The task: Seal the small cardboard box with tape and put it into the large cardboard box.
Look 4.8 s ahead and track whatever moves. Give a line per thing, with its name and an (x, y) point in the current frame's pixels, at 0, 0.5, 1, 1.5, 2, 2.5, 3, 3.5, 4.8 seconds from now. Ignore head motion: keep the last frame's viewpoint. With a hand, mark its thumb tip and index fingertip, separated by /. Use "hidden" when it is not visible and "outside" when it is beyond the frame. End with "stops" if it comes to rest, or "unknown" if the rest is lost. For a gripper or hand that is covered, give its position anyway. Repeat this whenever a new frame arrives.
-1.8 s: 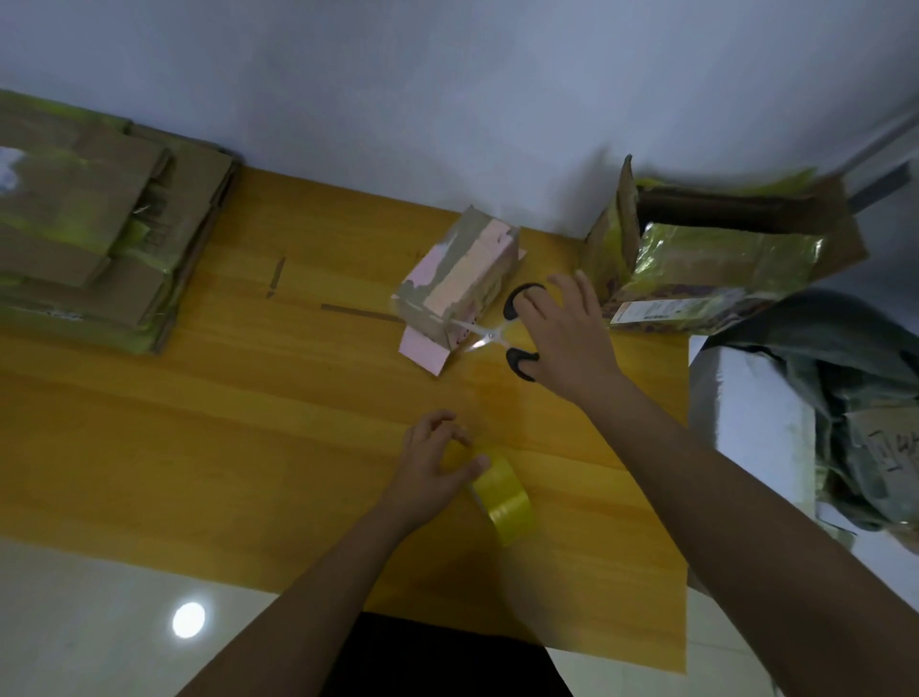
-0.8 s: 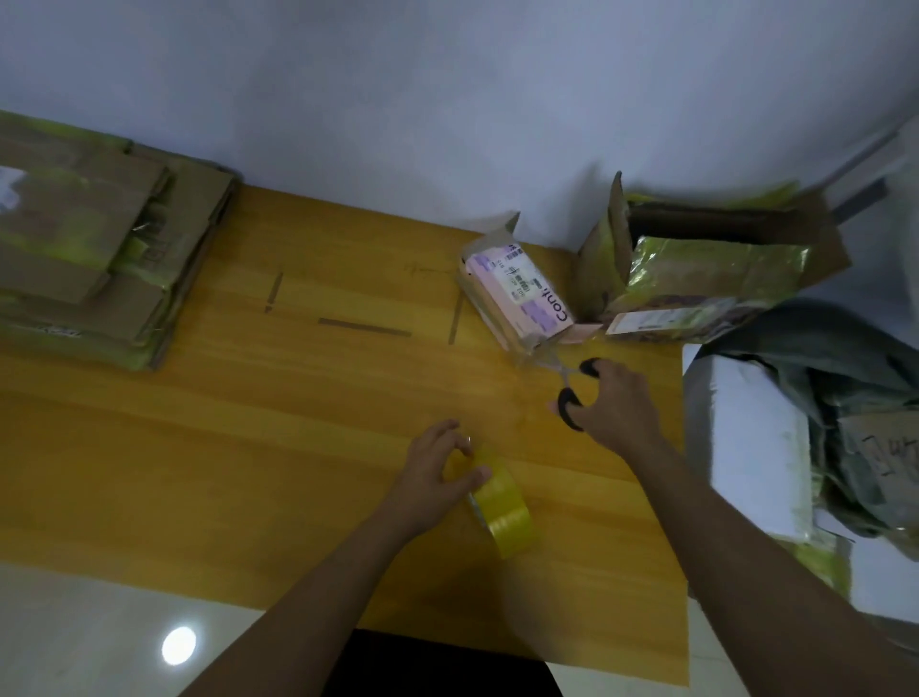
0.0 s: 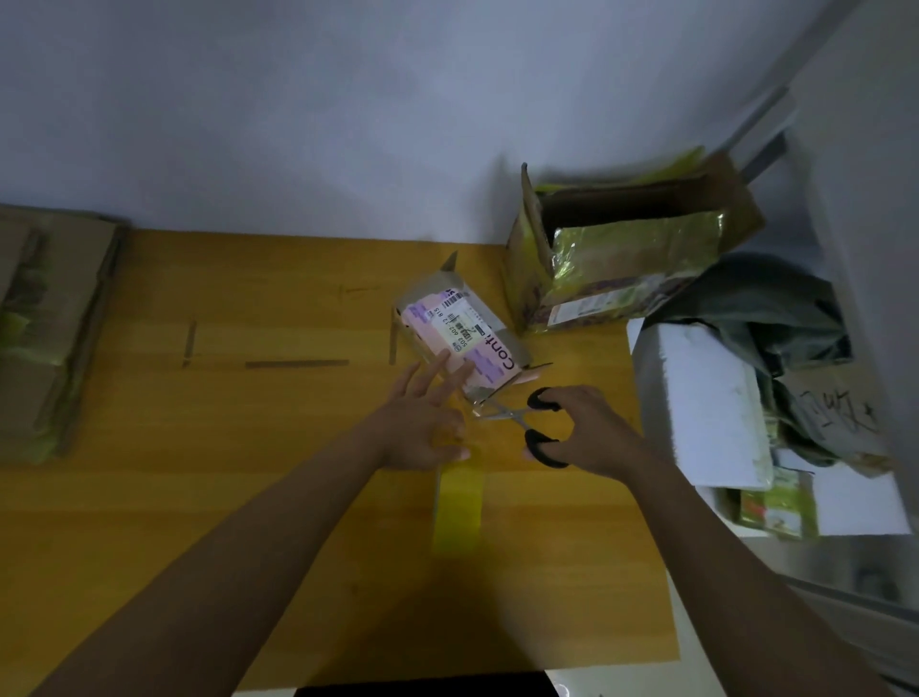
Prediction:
small pink cardboard box: (461, 332) (459, 328) (462, 330) (461, 329) (457, 328) (449, 328) (448, 328) (448, 331) (407, 356)
black-handled scissors: (523, 418) (578, 396) (531, 447) stops
yellow tape roll: (458, 507) (465, 494) (460, 495) (457, 495) (457, 497) (456, 497) (455, 496) (458, 500) (440, 563)
left hand: (475, 451)/(461, 443) (476, 441)/(461, 436) (479, 444)/(468, 437) (478, 446)/(465, 441) (471, 442)/(457, 439) (474, 450)/(457, 440) (470, 450)/(457, 441) (466, 432)/(466, 441) (410, 406)/(410, 309)
right hand: (524, 443)/(530, 396) (553, 411)/(585, 394) (526, 418)/(531, 403) (488, 379)/(491, 391) (519, 371)/(507, 376) (513, 355)/(517, 370) (529, 343)/(505, 331) (468, 443)/(462, 439) (509, 415)/(515, 384)

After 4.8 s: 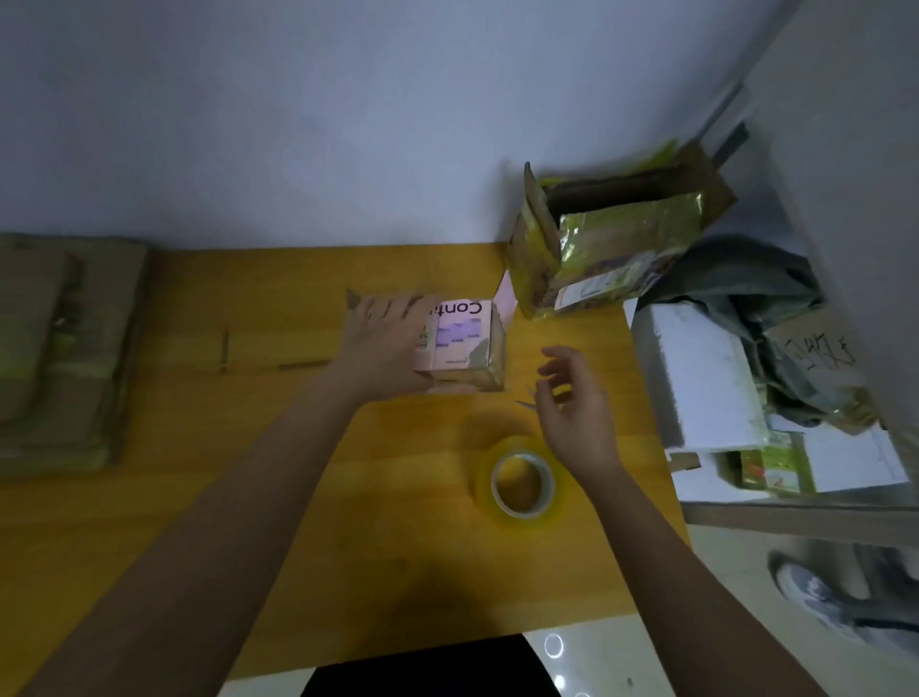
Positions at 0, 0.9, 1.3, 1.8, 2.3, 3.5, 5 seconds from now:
small pink cardboard box: (434, 342) (376, 328) (374, 332) (370, 342) (373, 324) (380, 325) (433, 335)
yellow tape roll: (520, 483) (520, 483) (520, 483) (520, 483) (520, 483) (520, 483) (491, 457)
left hand: (449, 379)/(440, 294) (308, 280)/(371, 267) (309, 285)/(369, 276) (315, 281)/(309, 229) (370, 286)/(358, 239) (404, 361)/(364, 264) (419, 295)/(418, 283)
right hand: (538, 378)/(541, 350) (445, 283)/(405, 258) (421, 283)/(392, 290) (422, 302)/(410, 298) (410, 297)/(418, 293) (421, 292)/(411, 285) (496, 439)/(512, 443)

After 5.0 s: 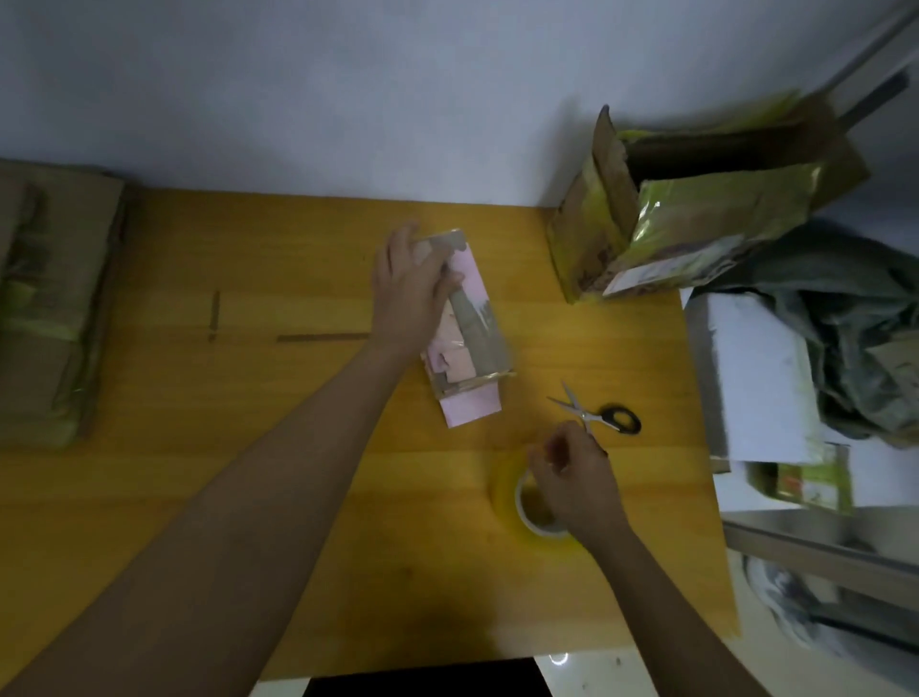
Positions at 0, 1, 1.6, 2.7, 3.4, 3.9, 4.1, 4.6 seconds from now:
yellow tape roll: (538, 500) (596, 445) (590, 380) (603, 356) (573, 360) (570, 365) (569, 362) (567, 356)
left hand: (449, 269)/(448, 252) (526, 424)/(521, 438) (386, 361)/(386, 378) (430, 370)/(397, 401) (431, 373)/(408, 396) (437, 370)/(435, 380) (437, 368)/(438, 376) (424, 339)/(428, 341)
right hand: (526, 448)/(545, 456) (572, 472)/(582, 451) (551, 357)/(573, 329) (530, 357)/(578, 348) (504, 363)/(540, 331) (501, 364)/(539, 339) (501, 362)/(537, 339) (495, 351)/(526, 330)

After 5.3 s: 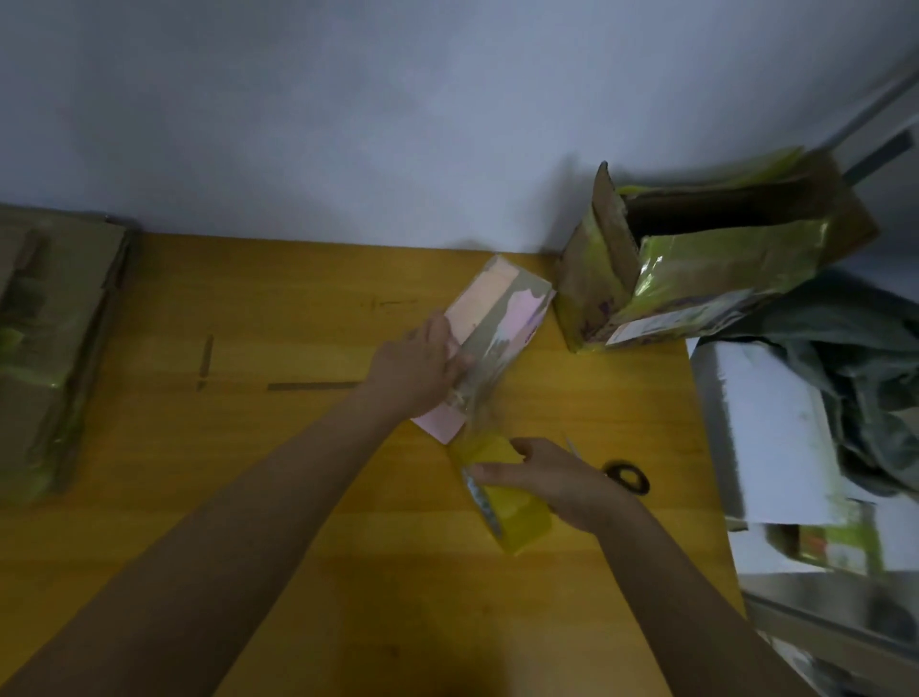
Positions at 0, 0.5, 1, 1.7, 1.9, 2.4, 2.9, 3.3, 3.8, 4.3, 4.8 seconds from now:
small pink cardboard box: (482, 336) (490, 345) (496, 347) (503, 341) (503, 347) (496, 362) stops
black-handled scissors: (606, 474) (606, 474) (606, 474) (606, 474) (606, 474) (606, 474) (579, 474) (575, 477) (561, 479) (527, 471) (529, 459)
yellow tape roll: (503, 492) (533, 489) (520, 510) (504, 522) (511, 580) (502, 571) (503, 572) (505, 577) (506, 584) (506, 574) (505, 573)
left hand: (464, 347)/(444, 327) (467, 364)/(491, 329) (479, 397)/(492, 328) (505, 385)/(484, 329) (503, 392)/(491, 327) (478, 461)/(425, 429) (502, 520)/(459, 489) (507, 529)/(467, 491) (506, 526)/(469, 487) (505, 530)/(473, 492) (505, 535)/(478, 501)
right hand: (472, 463)/(492, 440) (499, 464)/(511, 451) (492, 456)/(526, 448) (496, 508)/(483, 497) (497, 521)/(491, 533) (502, 537)/(486, 533) (587, 492)/(600, 471) (584, 487)/(601, 473) (550, 501)/(591, 494) (514, 483)/(558, 460) (524, 482)/(555, 448)

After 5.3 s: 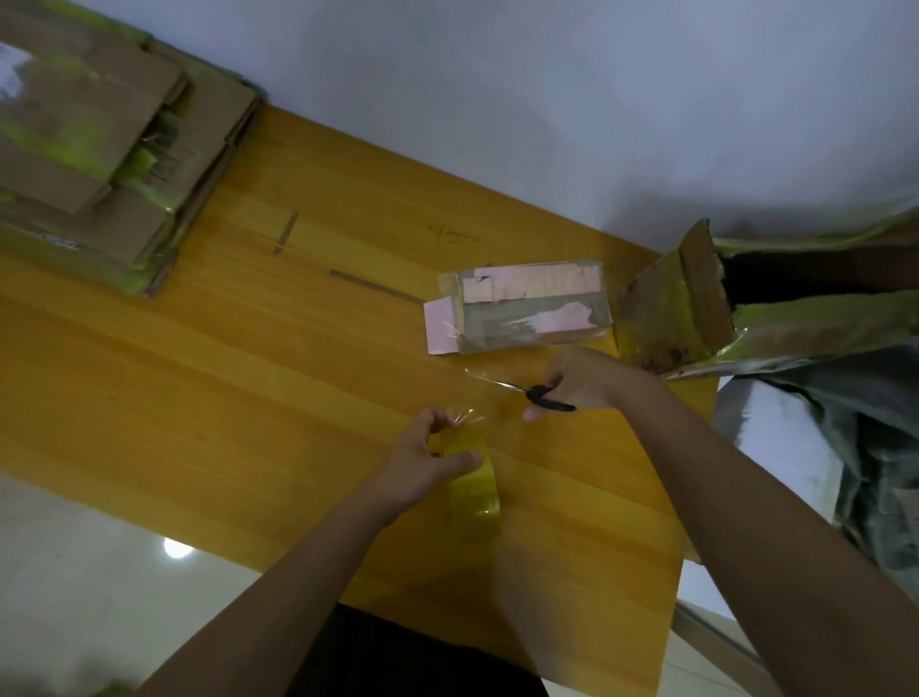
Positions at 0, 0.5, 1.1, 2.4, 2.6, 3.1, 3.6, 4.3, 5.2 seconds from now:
small pink cardboard box: (526, 306) (526, 306) (526, 306) (525, 309) (493, 306) (477, 307) (477, 308) (471, 301) (483, 257)
black-handled scissors: (531, 394) (524, 401) (526, 405) (537, 417) stops
yellow tape roll: (472, 480) (466, 477) (402, 479) (406, 472) stops
left hand: (483, 455)/(459, 431) (475, 470)/(463, 434) (471, 513)/(471, 477) (497, 325)/(489, 307) (474, 324)/(468, 292) (470, 354)/(448, 322) (468, 348)/(460, 303) (432, 326)/(430, 323) (465, 239)/(463, 201)
right hand: (517, 419)/(563, 404) (522, 416)/(534, 379) (532, 427)/(540, 382) (507, 390)/(534, 360) (498, 355)/(515, 343) (509, 365)/(541, 359) (504, 371)/(499, 352) (491, 349)/(492, 330) (527, 262)/(539, 220)

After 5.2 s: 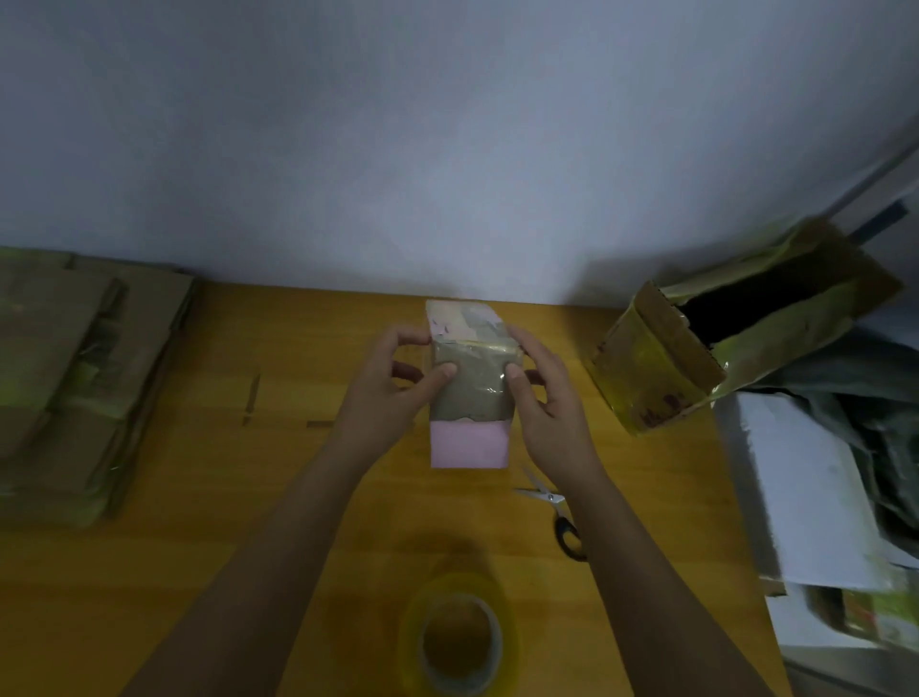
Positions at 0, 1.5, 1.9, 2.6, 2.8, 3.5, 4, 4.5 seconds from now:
small pink cardboard box: (471, 374) (429, 386) (431, 390) (442, 356) (473, 323) (509, 324) (524, 340) (589, 368)
large cardboard box with yellow tape: (740, 328) (740, 328) (740, 328) (740, 328) (740, 328) (740, 328) (740, 328) (718, 364)
left hand: (447, 361)/(434, 327) (407, 301)/(429, 328) (427, 313)/(413, 296) (382, 296)/(384, 293) (429, 344)/(401, 299) (440, 294)/(442, 303) (464, 337)/(467, 341) (528, 382)/(527, 374)
right hand: (512, 364)/(509, 323) (465, 323)/(443, 342) (458, 327)/(479, 315) (498, 319)/(500, 298) (533, 289)/(536, 284) (512, 375)/(515, 350) (657, 371)/(696, 310) (788, 501)/(781, 464)

